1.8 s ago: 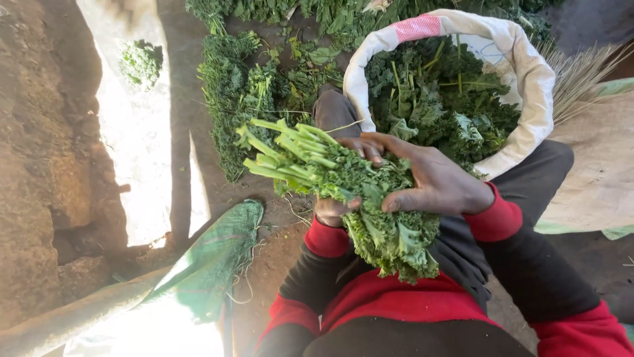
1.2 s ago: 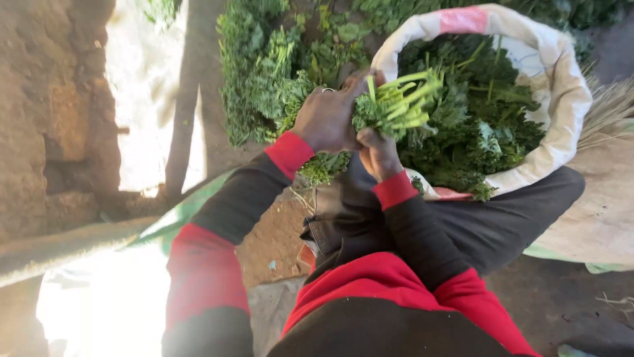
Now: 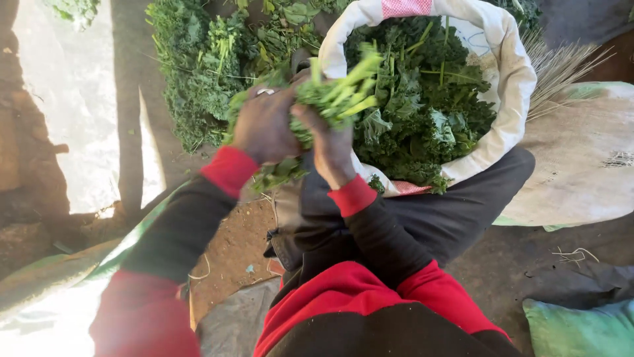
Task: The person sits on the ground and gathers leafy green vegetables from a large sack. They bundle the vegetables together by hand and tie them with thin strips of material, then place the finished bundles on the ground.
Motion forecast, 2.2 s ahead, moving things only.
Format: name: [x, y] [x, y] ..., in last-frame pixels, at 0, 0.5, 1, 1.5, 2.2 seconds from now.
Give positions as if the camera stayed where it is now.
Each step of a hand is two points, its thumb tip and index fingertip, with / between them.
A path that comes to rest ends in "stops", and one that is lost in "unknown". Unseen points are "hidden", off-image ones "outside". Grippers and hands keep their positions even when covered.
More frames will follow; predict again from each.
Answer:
bunch of curly kale: [297, 114] [272, 150] [287, 163] [307, 171] [302, 161]
single kale leaf: hidden [395, 71] [456, 74] [316, 122] [304, 137]
left hand: [291, 138]/[300, 96] [275, 155]/[283, 127] [284, 172]/[310, 155] [298, 161]/[335, 153] [290, 170]/[318, 146]
right hand: [288, 113]/[308, 81] [387, 77]/[397, 78] [477, 108]/[468, 96] [348, 159]/[342, 137] [353, 162]/[340, 155]

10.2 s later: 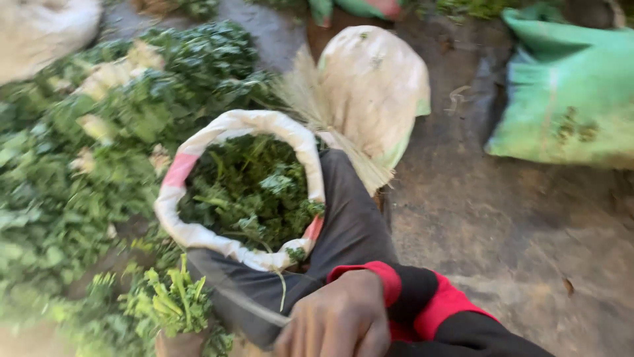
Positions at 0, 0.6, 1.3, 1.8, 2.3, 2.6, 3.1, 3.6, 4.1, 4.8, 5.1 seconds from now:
bunch of curly kale: [178, 312] [223, 309] [226, 309] [228, 307] [239, 317] [233, 334] [195, 341] [217, 331] [205, 327] [219, 299] [237, 315]
thin pale tying strip: [260, 310] [289, 326] [310, 308] outside [194, 343] [205, 315] outside [175, 325] [177, 325] [239, 315] [239, 301]
left hand: [220, 350]/[210, 332] [231, 316]/[204, 299] [227, 317]/[209, 300] [225, 310]/[206, 293] [235, 316]/[227, 305] [254, 340]/[214, 320] [214, 333]/[175, 329] [239, 330]/[197, 317] [228, 317]/[190, 318] [236, 292]/[207, 291] [250, 301]/[230, 290]
right hand: outside/[354, 347] [228, 313]/[219, 317] [260, 299]/[267, 306] outside [144, 349]/[152, 355] [184, 294]/[190, 296] [233, 306]/[235, 306] [190, 268]/[199, 267] [203, 266]/[213, 265] [241, 312]/[245, 318] [231, 294]/[234, 301]

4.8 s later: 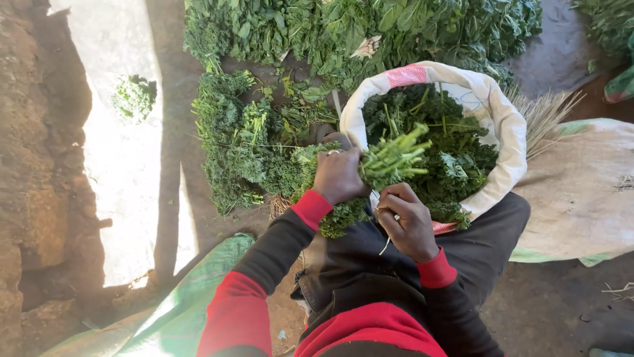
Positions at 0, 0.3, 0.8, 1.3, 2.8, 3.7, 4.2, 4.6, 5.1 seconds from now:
bunch of curly kale: [357, 177] [354, 199] [350, 205] [358, 208] [357, 215] [359, 209] [359, 212] [358, 216] [352, 209]
thin pale tying strip: [378, 206] [384, 199] [364, 173] [366, 177] [373, 185] [374, 199] [381, 201] [384, 201] [374, 197]
left hand: [371, 189]/[356, 163] [372, 206]/[370, 183] [360, 184]/[372, 181] [361, 188]/[384, 160] [374, 203]/[364, 195] [372, 196]/[371, 191] [383, 199]/[379, 196] [377, 202]/[373, 201] [354, 185]/[350, 182]
right hand: [382, 207]/[377, 213] [387, 190]/[380, 194] [365, 198]/[359, 198] [371, 195]/[369, 196] [378, 183]/[382, 183] [378, 200]/[374, 192] [371, 206]/[374, 205] [383, 209]/[379, 214] [369, 214]/[370, 225]

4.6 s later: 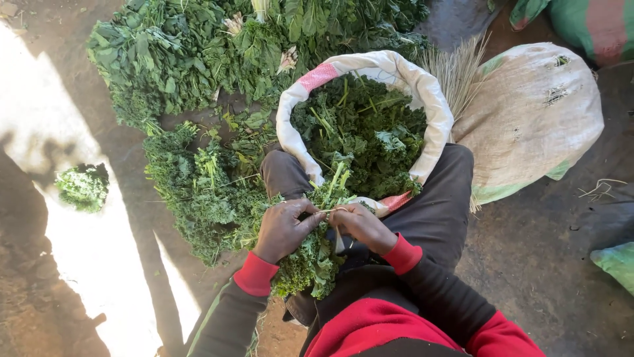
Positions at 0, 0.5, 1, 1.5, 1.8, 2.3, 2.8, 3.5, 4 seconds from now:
bunch of curly kale: [307, 236] [305, 228] [300, 239] [302, 237] [300, 242] [302, 243] [302, 241] [307, 248] [304, 209]
thin pale tying strip: [329, 211] [321, 209] [314, 219] [325, 219] [327, 224] [328, 216] [328, 218] [335, 214] hidden
left hand: [320, 216]/[318, 216] [295, 207]/[292, 205] [303, 223]/[300, 215] [305, 209]/[302, 208] [307, 208]/[305, 208] [316, 217]/[318, 219] [320, 223]/[319, 222] [318, 228]/[316, 224] [250, 200]/[246, 198]
right hand: [333, 218]/[331, 223] [325, 226]/[330, 236] [325, 229]/[329, 237] [329, 226]/[330, 215] [321, 225]/[319, 220] [331, 210]/[330, 207] [330, 218]/[328, 215] [342, 210]/[340, 210] [347, 226]/[340, 221]

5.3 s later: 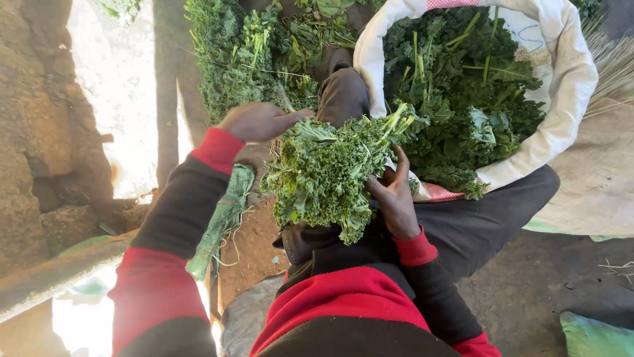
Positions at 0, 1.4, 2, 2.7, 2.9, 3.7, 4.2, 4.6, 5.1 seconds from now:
bunch of curly kale: [337, 169] [329, 186] [328, 186] [327, 185] [327, 186] [320, 196] [321, 198] [337, 196] [342, 192]
thin pale tying strip: hidden [364, 208] [368, 204] [371, 193] [372, 200] [364, 191] [382, 186] [370, 175] [356, 191]
left hand: [306, 107]/[274, 134] [343, 199]/[352, 165] [342, 199]/[356, 160] [341, 194]/[357, 158] [340, 194]/[356, 158] [345, 191]/[350, 184] [368, 198]/[364, 192] [365, 201]/[359, 186] [369, 200]/[369, 192]
right hand: [362, 176]/[395, 145] [374, 195]/[373, 191] [381, 194]/[379, 188] [376, 205]/[375, 202] [377, 222]/[375, 220] [377, 176]/[374, 174] [377, 168]/[376, 171] [371, 183]/[368, 183] [380, 200]/[383, 196]

